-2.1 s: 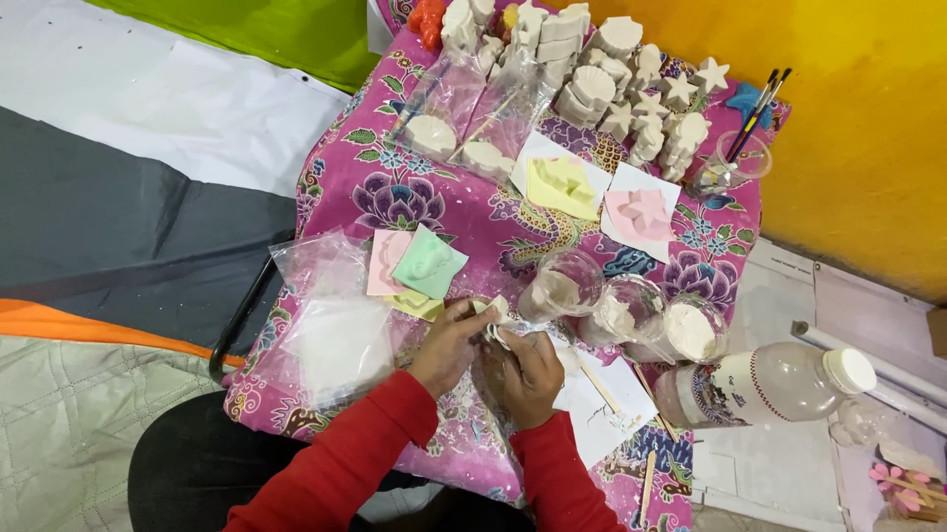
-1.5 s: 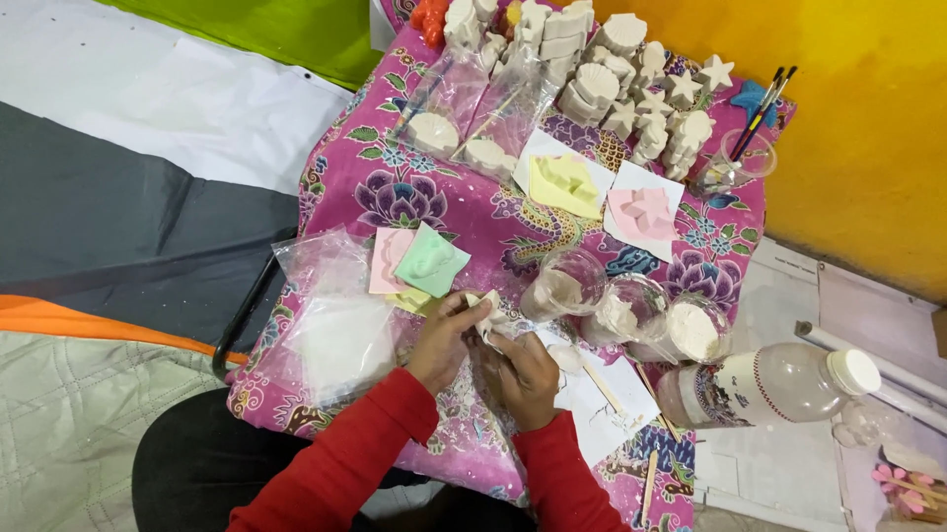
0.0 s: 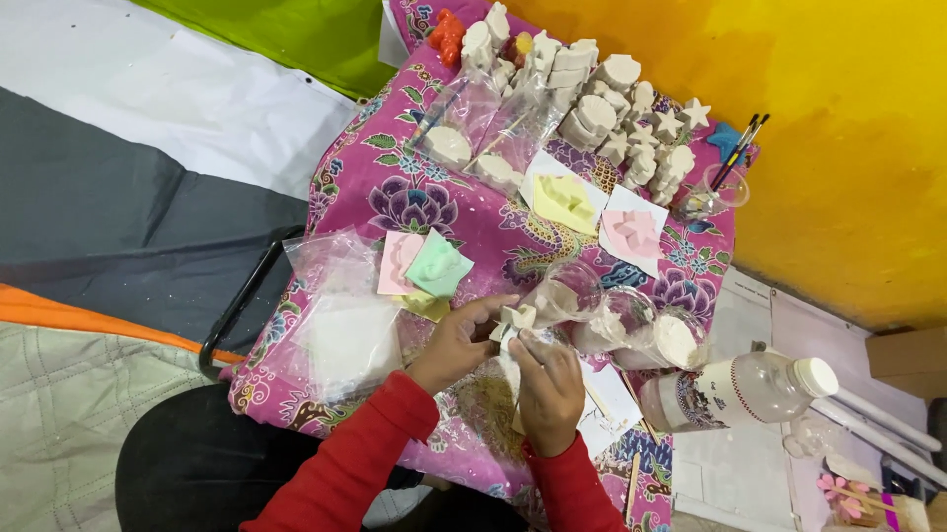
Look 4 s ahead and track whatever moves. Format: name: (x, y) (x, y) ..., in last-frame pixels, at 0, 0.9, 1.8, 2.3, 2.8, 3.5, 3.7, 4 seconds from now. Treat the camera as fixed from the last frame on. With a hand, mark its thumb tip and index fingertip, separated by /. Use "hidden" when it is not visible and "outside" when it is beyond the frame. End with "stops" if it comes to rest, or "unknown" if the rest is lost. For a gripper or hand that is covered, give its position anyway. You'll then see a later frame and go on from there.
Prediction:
white plaster star: (516, 322) (515, 331) (506, 320) (508, 321) (498, 317) (514, 322) (505, 316) (502, 307)
small grey-white sandpaper piece: (512, 341) (522, 344) (513, 333) (510, 346) (533, 347) (535, 327) (523, 321) (510, 323)
left hand: (508, 347)/(517, 296) (515, 354)/(523, 316) (500, 346)/(508, 302) (497, 347)/(507, 306) (490, 331)/(493, 307) (498, 329)/(509, 302) (501, 323)/(506, 301) (494, 313)/(501, 301)
right hand: (514, 351)/(512, 341) (533, 354)/(524, 341) (514, 348)/(513, 329) (515, 358)/(511, 341) (529, 366)/(538, 342) (529, 339)/(539, 320) (523, 325)/(524, 308) (515, 339)/(507, 324)

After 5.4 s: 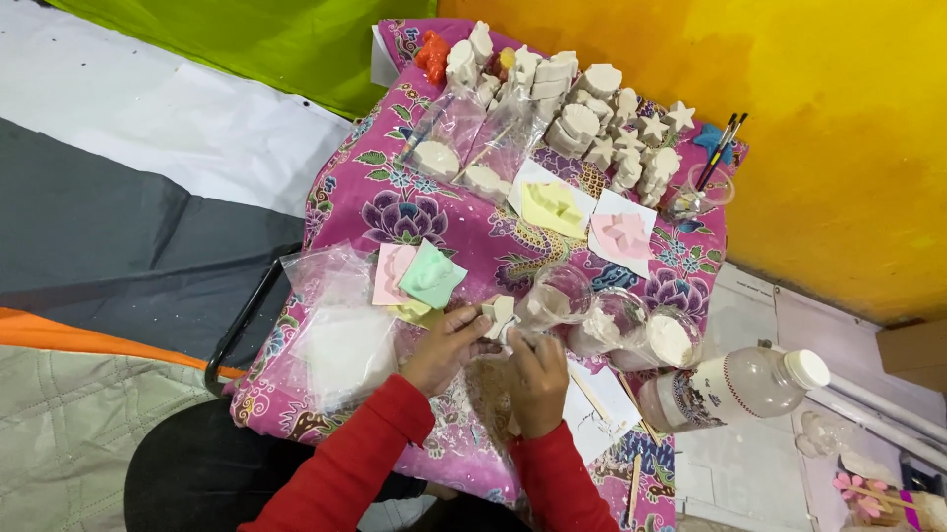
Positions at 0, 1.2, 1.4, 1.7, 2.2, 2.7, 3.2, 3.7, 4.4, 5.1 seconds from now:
small grey-white sandpaper piece: (507, 334) (501, 329) (509, 315) (500, 328) (503, 320) (506, 316) (509, 328) (504, 335) (507, 340) (506, 316)
right hand: (522, 340)/(510, 331) (510, 339)/(495, 327) (519, 320)/(507, 313) (512, 338)/(498, 328) (516, 323)/(504, 316) (519, 319)/(506, 312) (522, 329)/(511, 322) (509, 341)/(498, 333) (513, 347)/(508, 333) (515, 325)/(504, 317)

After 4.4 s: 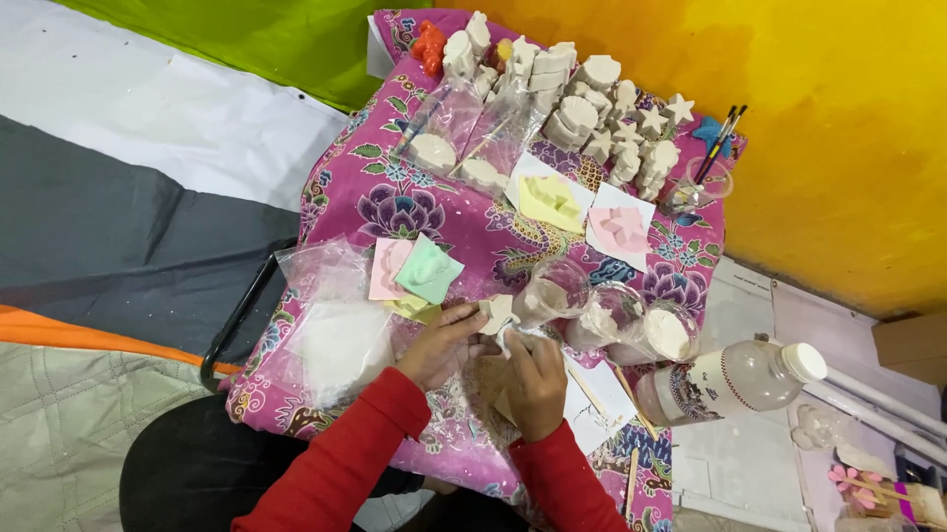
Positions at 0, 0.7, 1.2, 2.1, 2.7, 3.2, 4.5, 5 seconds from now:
small grey-white sandpaper piece: (506, 337) (506, 313) (506, 323) (517, 305) (525, 322) (529, 324) (520, 340) (517, 335)
left hand: (483, 317)/(495, 315) (493, 320)/(500, 313) (489, 311)/(496, 306) (490, 319)/(497, 297) (488, 323)/(498, 302) (495, 325)/(500, 295) (477, 311)/(487, 291) (499, 322)/(492, 284)
right hand: (512, 344)/(507, 330) (515, 322)/(504, 314) (519, 326)/(508, 319) (532, 310)/(518, 295) (533, 329)/(518, 319) (526, 336)/(532, 314) (523, 349)/(505, 352) (509, 342)/(516, 321)

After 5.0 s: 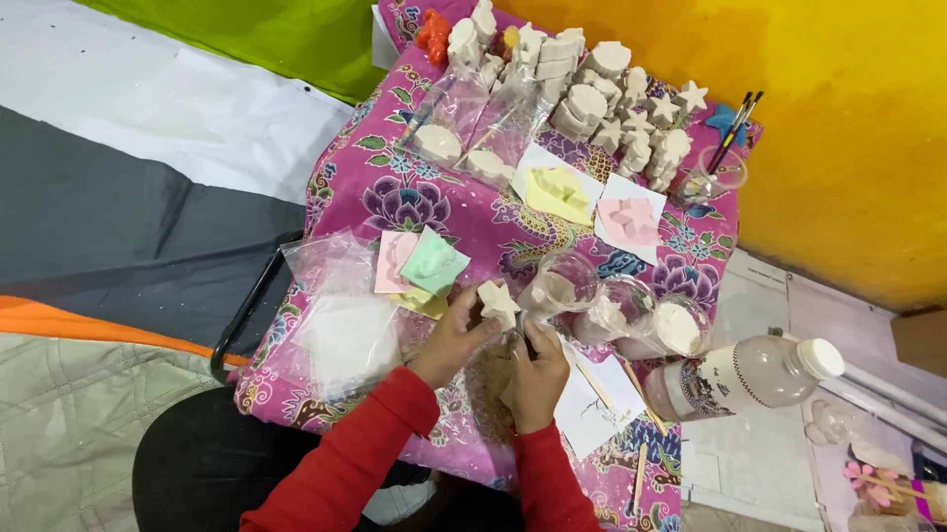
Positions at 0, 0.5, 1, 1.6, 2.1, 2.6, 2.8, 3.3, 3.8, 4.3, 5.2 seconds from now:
white plaster star: (497, 303) (499, 303) (501, 307) (498, 302) (508, 306) (513, 323) (515, 323) (504, 332) (497, 334) (502, 334) (511, 336)
small grey-white sandpaper piece: (522, 331) (515, 338) (519, 344) (531, 332) (546, 344) hidden hidden hidden hidden hidden hidden
clear plastic bag: (340, 315) (340, 315) (340, 315) (340, 315) (340, 315) (340, 315) (340, 315) (340, 315) (354, 318) (359, 320) (430, 285)
left hand: (504, 318)/(497, 279) (507, 325)/(505, 285) (507, 329)/(507, 286) (505, 328)/(501, 292) (511, 334)/(511, 299) (508, 346)/(505, 302) (503, 350)/(503, 298) (407, 322)/(409, 309) (331, 377)/(342, 346) (350, 298)/(348, 297) (403, 262)/(404, 266)
right hand: (514, 338)/(522, 316) (508, 342)/(513, 321) (511, 347)/(516, 326) (534, 338)/(526, 320) (556, 368)/(547, 347) (509, 342)/(539, 309) (514, 334)/(534, 308) (509, 344)/(522, 314) (502, 344)/(512, 313) (505, 343)/(517, 313) (527, 339)/(518, 324)

